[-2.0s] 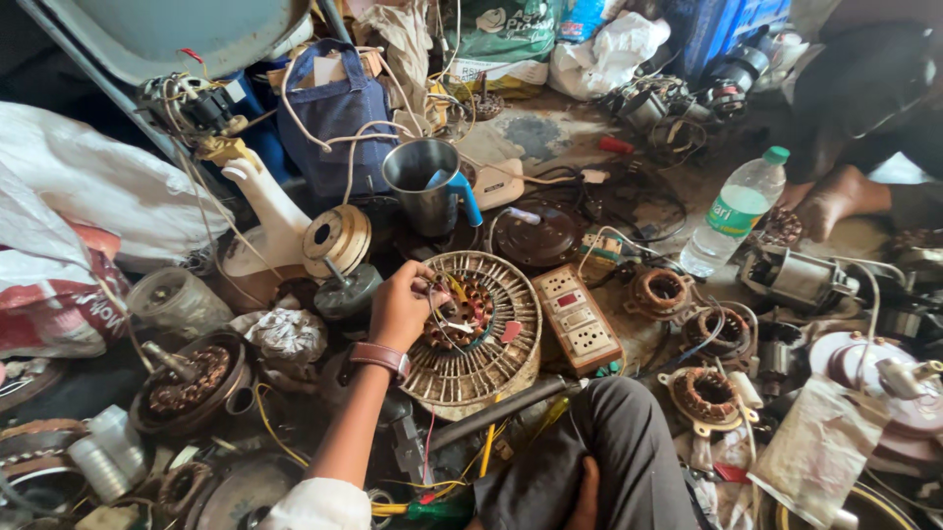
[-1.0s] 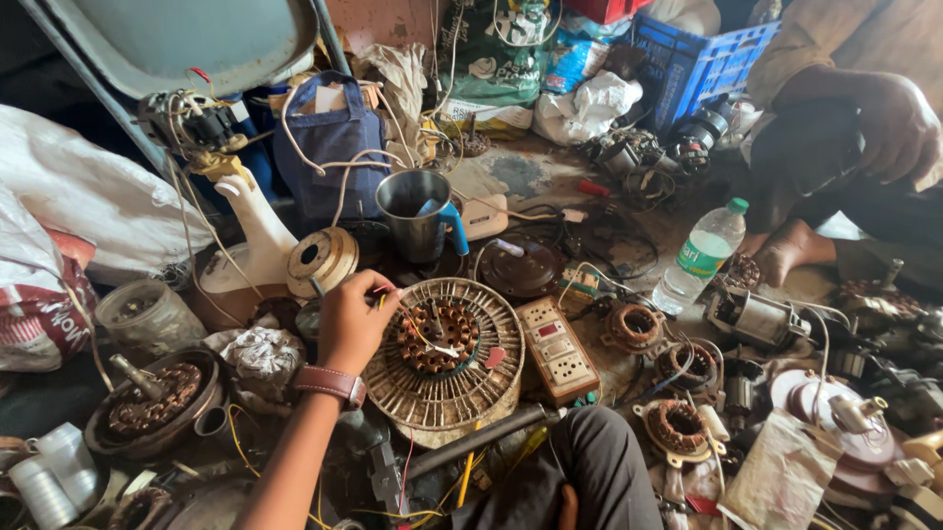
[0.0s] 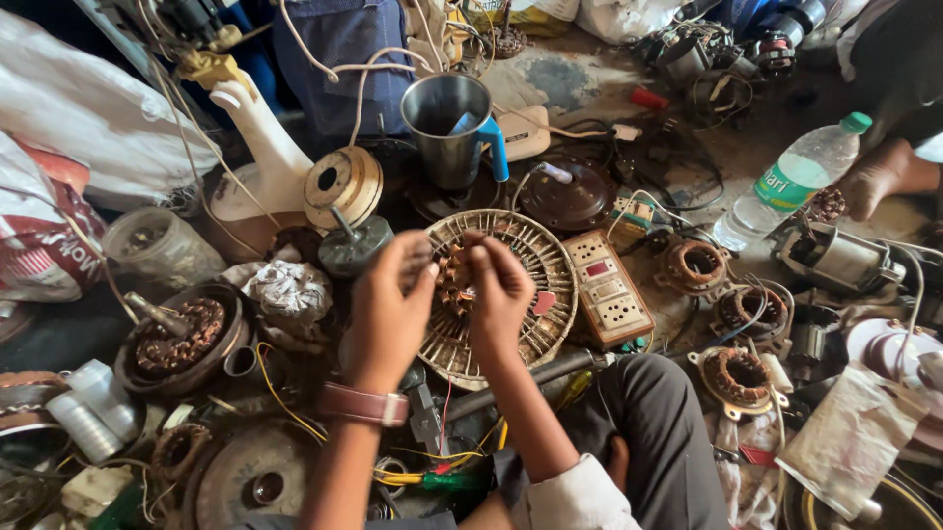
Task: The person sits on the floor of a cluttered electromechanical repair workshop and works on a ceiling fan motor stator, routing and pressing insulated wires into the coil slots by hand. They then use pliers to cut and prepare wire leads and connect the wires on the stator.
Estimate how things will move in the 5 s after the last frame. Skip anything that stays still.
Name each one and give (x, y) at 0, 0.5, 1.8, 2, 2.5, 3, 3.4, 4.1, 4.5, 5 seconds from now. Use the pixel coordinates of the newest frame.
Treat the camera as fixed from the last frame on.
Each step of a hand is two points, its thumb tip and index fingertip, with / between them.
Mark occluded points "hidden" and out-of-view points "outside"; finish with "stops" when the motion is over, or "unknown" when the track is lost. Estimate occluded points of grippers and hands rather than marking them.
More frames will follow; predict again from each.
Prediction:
copper-wound ceiling fan stator: (458, 280) (458, 280) (458, 280) (458, 280) (458, 280) (479, 268) (481, 266) (478, 276) stops
red, yellow and black stator lead wires: (449, 265) (496, 276) (493, 272) (498, 273) (517, 271) (535, 254) (529, 253) (485, 305) stops
left hand: (440, 269)/(432, 237) (481, 302)/(489, 283) (475, 281)/(468, 275) (473, 284)/(471, 273) (480, 280)/(482, 263) (486, 288)/(490, 279) (488, 290)/(492, 285) (479, 356)/(471, 327) (471, 351)/(462, 334) (464, 342)/(460, 329)
right hand: (474, 248)/(468, 233) (521, 252)/(517, 233) (530, 273)/(541, 237) (515, 279)/(521, 241) (510, 286)/(513, 240) (558, 247)/(549, 228) (569, 236)/(572, 230) (512, 296)/(515, 281) (512, 293)/(513, 284) (507, 287)/(507, 276)

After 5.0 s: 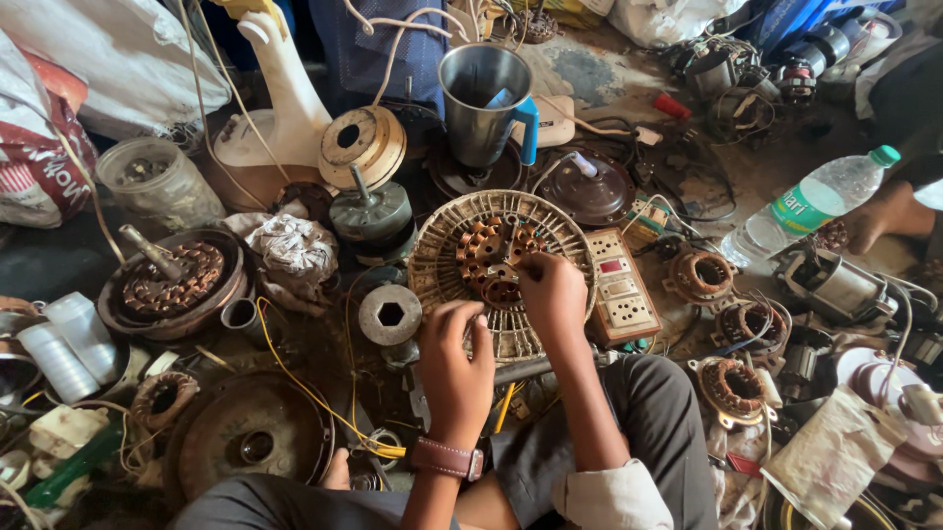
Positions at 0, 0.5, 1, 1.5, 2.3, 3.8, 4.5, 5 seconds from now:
red, yellow and black stator lead wires: (497, 289) (511, 286) (514, 315) (507, 316) (487, 277) (474, 282) stops
left hand: (480, 321)/(478, 308) (496, 295)/(495, 284) (519, 337)/(518, 311) (530, 331)/(522, 323) (474, 253)/(467, 246) (442, 271)/(441, 268) (431, 307)/(445, 291) (439, 266)/(437, 260)
right hand: (522, 272)/(523, 261) (532, 279)/(533, 267) (549, 315)/(542, 311) (556, 313)/(552, 310) (518, 288)/(524, 275) (449, 316)/(450, 298) (462, 315)/(463, 306) (479, 337)/(481, 320)

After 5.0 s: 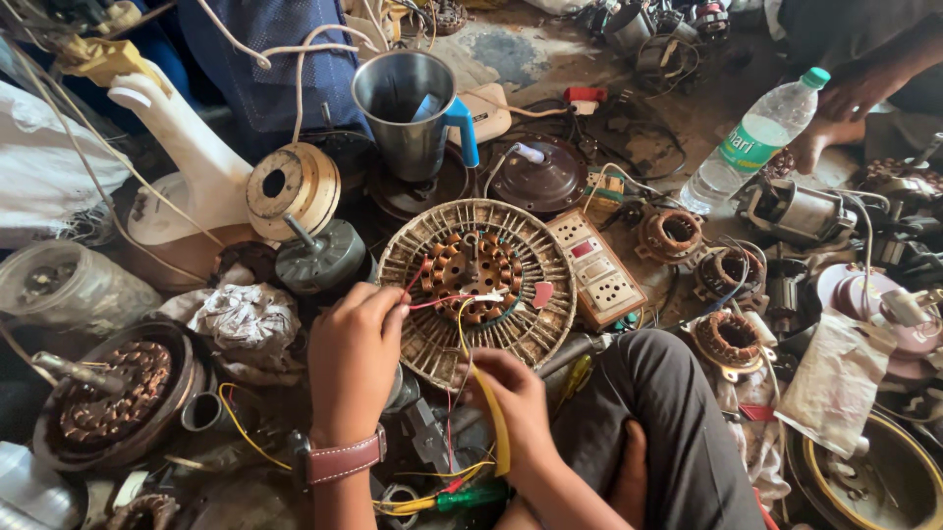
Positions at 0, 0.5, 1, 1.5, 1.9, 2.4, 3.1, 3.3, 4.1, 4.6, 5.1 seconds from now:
red, yellow and black stator lead wires: (446, 309) (490, 281) (490, 278) (485, 290) (486, 288) (482, 286) (485, 283) (483, 280) stops
left hand: (407, 305)/(404, 298) (491, 275)/(483, 272) (497, 330)/(498, 316) (489, 345)/(493, 338) (486, 344)/(486, 326) (482, 340)/(485, 327) (481, 335)/(483, 318) (484, 335)/(485, 318) (481, 324)/(482, 313) (480, 330)/(481, 314) (484, 325)/(478, 302)
right hand: (469, 362)/(466, 343) (498, 304)/(494, 277) (503, 280)/(504, 267) (501, 294)/(503, 281) (502, 289)/(506, 280) (494, 289)/(500, 280) (490, 280)/(497, 271) stops

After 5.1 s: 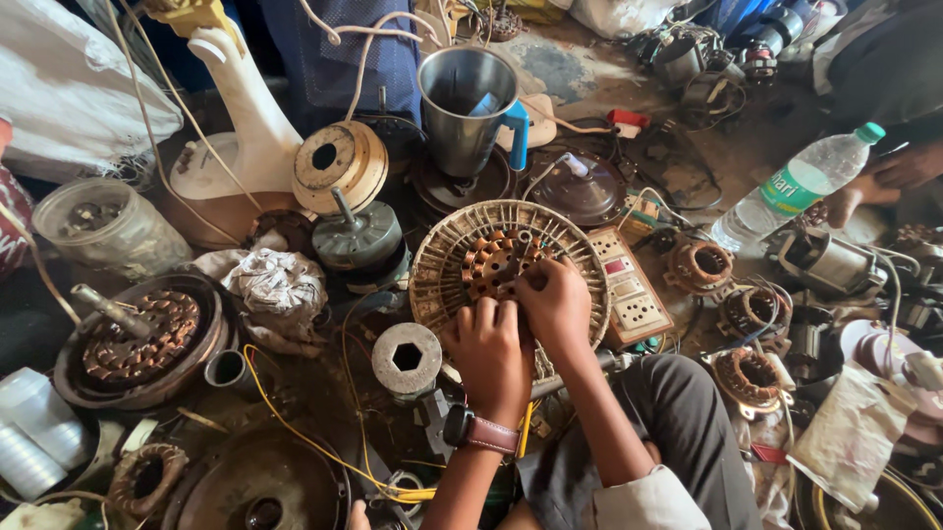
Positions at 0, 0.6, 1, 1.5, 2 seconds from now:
red, yellow and black stator lead wires: (516, 277) (516, 283) (495, 305) (468, 334) (468, 334)
left hand: (512, 325)/(510, 302) (517, 337)/(511, 314) (514, 359)/(510, 323) outside outside
right hand: (519, 283)/(530, 278) (518, 286)/(527, 278) (528, 314)/(530, 310) (580, 501)/(549, 451) (500, 446)/(491, 435)

